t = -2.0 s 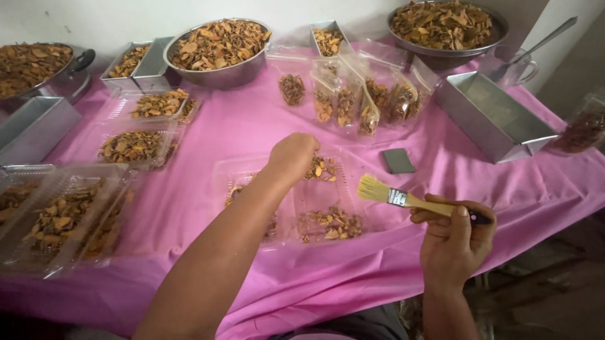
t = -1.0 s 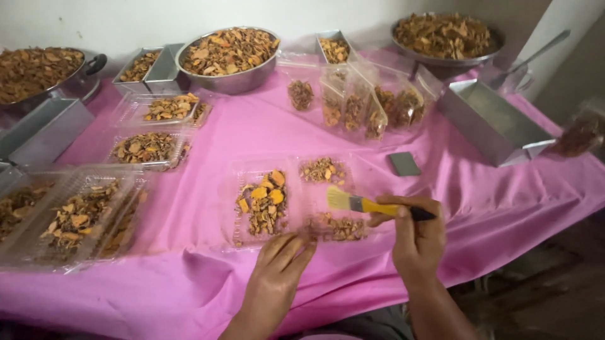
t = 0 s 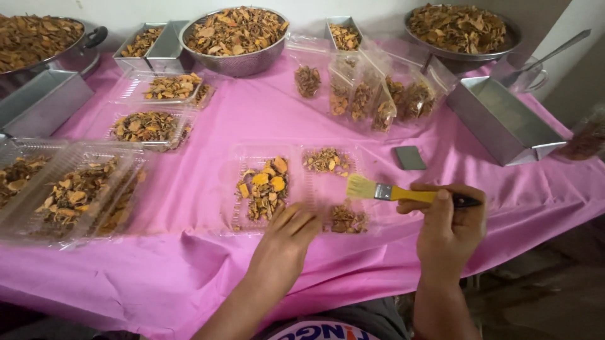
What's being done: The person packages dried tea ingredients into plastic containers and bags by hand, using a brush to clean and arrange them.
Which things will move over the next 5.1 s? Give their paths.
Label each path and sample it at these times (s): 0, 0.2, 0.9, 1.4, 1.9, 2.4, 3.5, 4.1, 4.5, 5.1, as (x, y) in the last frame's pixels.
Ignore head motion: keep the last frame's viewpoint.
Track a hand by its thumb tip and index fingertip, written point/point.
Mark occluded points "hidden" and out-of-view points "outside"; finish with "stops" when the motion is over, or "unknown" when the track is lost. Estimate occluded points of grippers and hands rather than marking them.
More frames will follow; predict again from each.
yellow-handled paintbrush: (410, 195) (404, 197) (419, 201) (428, 196) (425, 197) (421, 197) (392, 190) (427, 194) (422, 196) (405, 196)
bunch of small dried tea bits: (346, 219) (346, 219) (350, 218) (350, 213) (341, 210) (339, 203) (322, 175) (325, 157) (329, 163) (329, 163)
left hand: (310, 233)/(325, 220) (320, 218)/(343, 202) (330, 215)/(359, 208) (357, 208)/(362, 216) (342, 223)/(345, 224) (348, 209)/(345, 223) (325, 179)/(332, 169) (308, 150)/(318, 160) (322, 139)/(328, 130) (343, 198)/(350, 193)
right hand: (443, 190)/(446, 190) (432, 192)/(436, 190) (453, 205)/(457, 197) (464, 199)/(470, 196) (459, 200)/(466, 196) (455, 200)/(463, 195) (425, 193)/(425, 189) (463, 199)/(466, 198) (457, 199)/(460, 197) (425, 204)/(433, 198)

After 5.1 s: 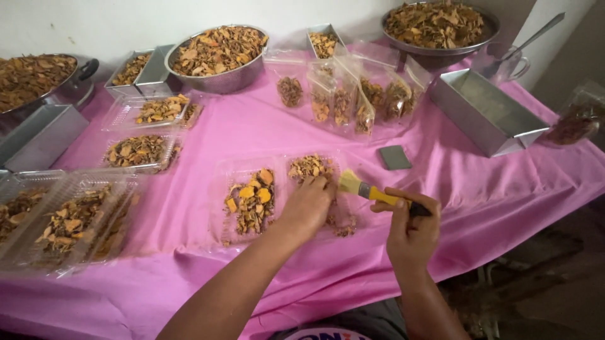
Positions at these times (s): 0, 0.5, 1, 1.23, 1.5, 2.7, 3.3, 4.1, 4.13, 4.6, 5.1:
yellow-handled paintbrush: (383, 195) (378, 196) (365, 196) (365, 195) (365, 196) (362, 195) (361, 193) (378, 191) (381, 192) (379, 202) (390, 195)
left hand: (327, 202)/(334, 197) (329, 217)/(336, 220) (350, 231)/(354, 234) (351, 232)/(358, 235) (350, 232)/(355, 238) (319, 239)/(336, 243) (335, 227)/(344, 231) (320, 232)/(331, 236) (319, 229)/(330, 230) (313, 173)/(313, 164) (301, 161)/(319, 144)
right hand: (403, 202)/(410, 196) (396, 202)/(400, 196) (381, 204)/(386, 197) (381, 204)/(384, 197) (380, 205)/(381, 195) (383, 204)/(385, 197) (380, 204)/(383, 196) (405, 199)/(410, 191) (409, 199)/(413, 192) (407, 206)/(411, 199) (417, 199)/(422, 195)

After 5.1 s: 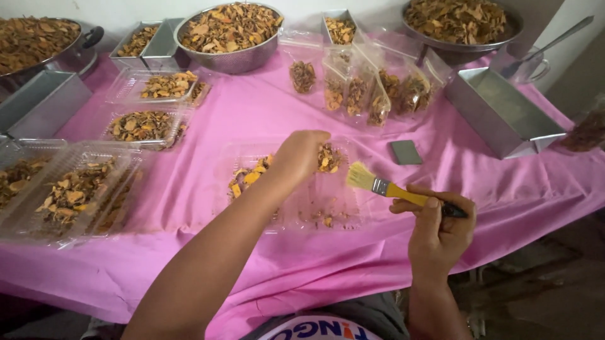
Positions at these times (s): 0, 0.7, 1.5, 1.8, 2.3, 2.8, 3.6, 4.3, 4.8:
yellow-handled paintbrush: (404, 194) (358, 195) (336, 200) (345, 154) (348, 172) (375, 182) (342, 139) (327, 145) (305, 163)
open clear clamshell container with dried tea: (291, 186) (291, 186) (295, 195) (310, 200) (302, 200) (303, 204) (353, 205) (353, 200) (339, 217)
bunch of small dried tea bits: (327, 158) (327, 158) (327, 158) (332, 180) (313, 169) (310, 168) (322, 168) (317, 170) (299, 193)
left hand: (312, 152)/(331, 135) (243, 308)/(247, 309) (220, 264)/(221, 252) (233, 268)/(238, 261) (241, 279)/(238, 271) outside/(270, 275) (288, 258)/(306, 235) (291, 201)/(292, 193) (267, 237)/(273, 238)
right hand: (432, 200)/(437, 195) (382, 175)/(381, 172) (352, 175)/(348, 175) (367, 140)/(368, 136) (365, 150)/(361, 147) (383, 162)/(382, 159) (346, 141)/(344, 133) (337, 143)/(333, 133) (318, 162)/(312, 153)

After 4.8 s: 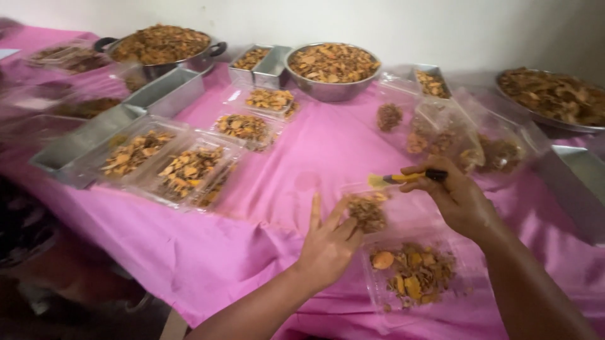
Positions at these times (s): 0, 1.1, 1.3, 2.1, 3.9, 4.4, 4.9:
yellow-handled paintbrush: (406, 178) (387, 167) (394, 169) (384, 178) (591, 200) (595, 204) hidden
open clear clamshell container with dried tea: (399, 246) (393, 202) (393, 201) (387, 201) (381, 193) stops
bunch of small dried tea bits: (367, 212) (359, 204) (358, 204) (348, 212) (339, 201) stops
left hand: (349, 236)/(355, 239) (334, 213)/(336, 203) (337, 211)/(334, 196) (321, 223)/(316, 221) (279, 280)/(278, 273) unknown
right hand: (421, 179)/(415, 171) (385, 177)/(377, 167) (399, 172)/(390, 165) (382, 187)/(373, 182) (580, 187)/(588, 204) unknown

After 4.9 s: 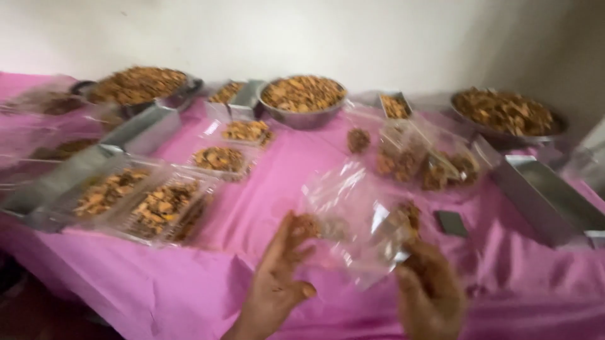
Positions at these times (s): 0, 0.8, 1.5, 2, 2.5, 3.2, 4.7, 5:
small clear zip bag: (357, 222) (320, 277) (324, 307) (326, 308) (320, 313) (320, 313) (314, 192) (313, 193)
bunch of small dried tea bits: (317, 227) (317, 227) (317, 227) (317, 227) (317, 227) (317, 227) (335, 194) (333, 192)
left hand: (311, 286)/(286, 218) (335, 327)/(307, 237) outside/(321, 289) (318, 339)/(321, 281) outside/(314, 284) (325, 337)/(315, 287) (316, 211)/(318, 176) (319, 208)/(320, 175)
right hand: (400, 269)/(413, 245) (343, 297)/(335, 277) (309, 319)/(310, 290) (312, 306)/(305, 288) (313, 312)/(305, 299) (310, 307)/(308, 309) (329, 199)/(326, 184) (328, 191)/(327, 179)

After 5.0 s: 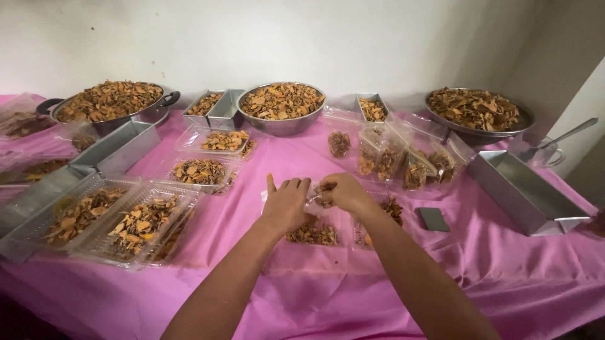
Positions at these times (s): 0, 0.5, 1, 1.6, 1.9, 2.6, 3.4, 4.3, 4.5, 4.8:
small clear zip bag: (304, 199) (304, 198) (304, 187) (288, 184) (263, 190) (301, 194) (309, 188) (308, 184) (289, 170) (266, 180)
bunch of small dried tea bits: (323, 196) (318, 195) (302, 189) hidden hidden hidden hidden hidden (289, 174) (272, 182)
left hand: (310, 213)/(310, 181) (317, 215)/(308, 181) (329, 203)/(302, 161) (305, 195)/(287, 159) (284, 213)/(281, 170) (316, 212)/(304, 172) (323, 199)/(303, 164) (325, 192)/(312, 159) (310, 186)/(286, 150) (289, 191)/(262, 157)
right hand: (318, 196)/(317, 185) (321, 195)/(321, 179) (317, 169)/(313, 158) (309, 231)/(299, 215) (306, 224)/(297, 223) (317, 186)/(313, 173) (327, 181)/(318, 175) (329, 202)/(317, 199) (330, 197)/(322, 192) (318, 217)/(308, 217)

